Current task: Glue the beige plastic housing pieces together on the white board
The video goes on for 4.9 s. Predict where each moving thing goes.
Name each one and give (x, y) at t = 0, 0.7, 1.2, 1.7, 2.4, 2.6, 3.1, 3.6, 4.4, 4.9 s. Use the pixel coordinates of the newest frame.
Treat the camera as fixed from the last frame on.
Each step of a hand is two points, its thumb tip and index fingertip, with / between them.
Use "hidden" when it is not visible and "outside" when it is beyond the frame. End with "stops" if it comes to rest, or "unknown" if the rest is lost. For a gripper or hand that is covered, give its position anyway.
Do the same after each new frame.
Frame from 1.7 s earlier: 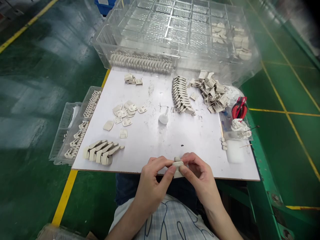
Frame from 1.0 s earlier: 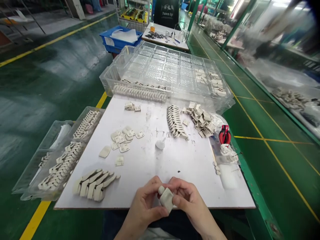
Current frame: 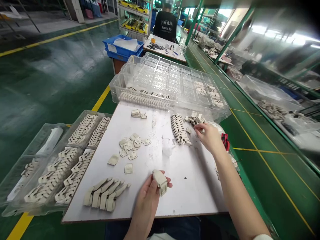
large beige plastic housing piece: (160, 181) (163, 188) (175, 212) (180, 222) (163, 195) (162, 194) (161, 192) stops
small beige slotted housing piece: (199, 127) (189, 172) (193, 187) (176, 201) (170, 184) stops
small white glue bottle: (167, 151) (167, 151) (167, 151) (167, 151) (203, 162) (203, 162) (196, 172) (193, 172) (193, 171) (197, 170)
left hand: (154, 177)/(161, 173) (160, 187)/(170, 180) (177, 220)/(184, 206) (185, 237)/(185, 210) (158, 196)/(168, 186) (155, 192)/(166, 184) (152, 188)/(164, 182) stops
right hand: (197, 130)/(194, 130) (193, 175)/(194, 159) (189, 193)/(188, 180) (174, 192)/(178, 190) (202, 161)/(199, 161) (209, 155)/(201, 165) (191, 161)/(195, 177) (189, 161)/(194, 178) (189, 160)/(194, 178) (194, 158)/(196, 172)

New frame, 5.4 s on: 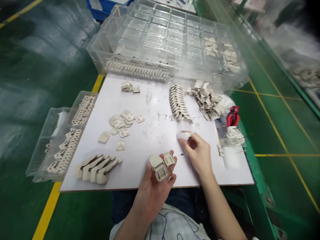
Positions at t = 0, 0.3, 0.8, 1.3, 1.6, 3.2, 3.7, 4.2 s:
large beige plastic housing piece: (158, 167) (171, 167) (172, 166) (172, 165) (171, 165) (169, 174) (169, 169) (170, 170)
small beige slotted housing piece: (169, 159) (181, 162) (181, 161) (181, 159) (180, 160) (198, 171) (183, 173) (182, 172)
thin metal rod: hidden hidden (269, 152) (195, 160) (196, 160) hidden (252, 141) (252, 141)
left hand: (150, 160)/(159, 156) (164, 161)/(170, 157) (164, 158)/(173, 156) (164, 157)/(173, 156) (163, 157)/(173, 155) (168, 172)/(169, 156) (170, 172)/(168, 161) (179, 177)/(172, 160)
right hand: (181, 141)/(183, 135) (249, 134)/(258, 133) (311, 157)/(299, 167) (211, 150)/(207, 158) (214, 149)/(209, 156) (207, 176)/(188, 160) (184, 180)/(183, 166) (182, 180)/(182, 166)

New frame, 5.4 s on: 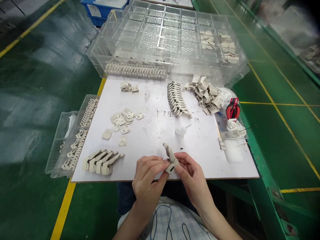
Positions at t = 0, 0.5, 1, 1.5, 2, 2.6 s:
large beige plastic housing piece: (170, 154) (169, 159) (169, 155) (171, 163) (145, 179) (119, 165)
small beige slotted housing piece: (171, 168) (171, 173) (168, 170) (168, 175) (130, 182) (112, 175)
left hand: (165, 165)/(171, 166) (164, 171)/(172, 168) (163, 167)/(169, 166) (165, 174)/(175, 172) (135, 179)/(135, 176) (123, 174)/(85, 162)
right hand: (174, 166)/(171, 158) (171, 171)/(172, 161) (170, 168)/(170, 159) (173, 175)/(172, 163) (148, 188)/(146, 169) (125, 162)/(122, 163)

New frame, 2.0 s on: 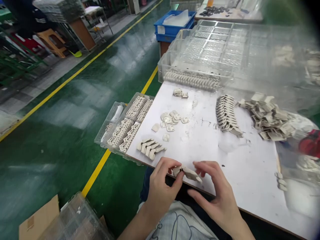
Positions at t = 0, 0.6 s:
large beige plastic housing piece: (190, 174) (163, 154)
small beige slotted housing piece: (177, 171) (156, 159)
left hand: (181, 170)/(183, 168) (165, 162)/(144, 141)
right hand: (192, 184)/(193, 166) (168, 153)/(166, 153)

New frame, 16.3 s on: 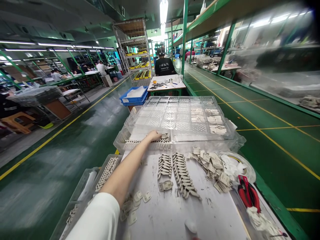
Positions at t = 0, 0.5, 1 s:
beige angled plastic housing: (164, 136) (156, 134) (145, 169)
left hand: (162, 136)/(159, 136) (155, 134)/(152, 134) (136, 167)/(135, 167)

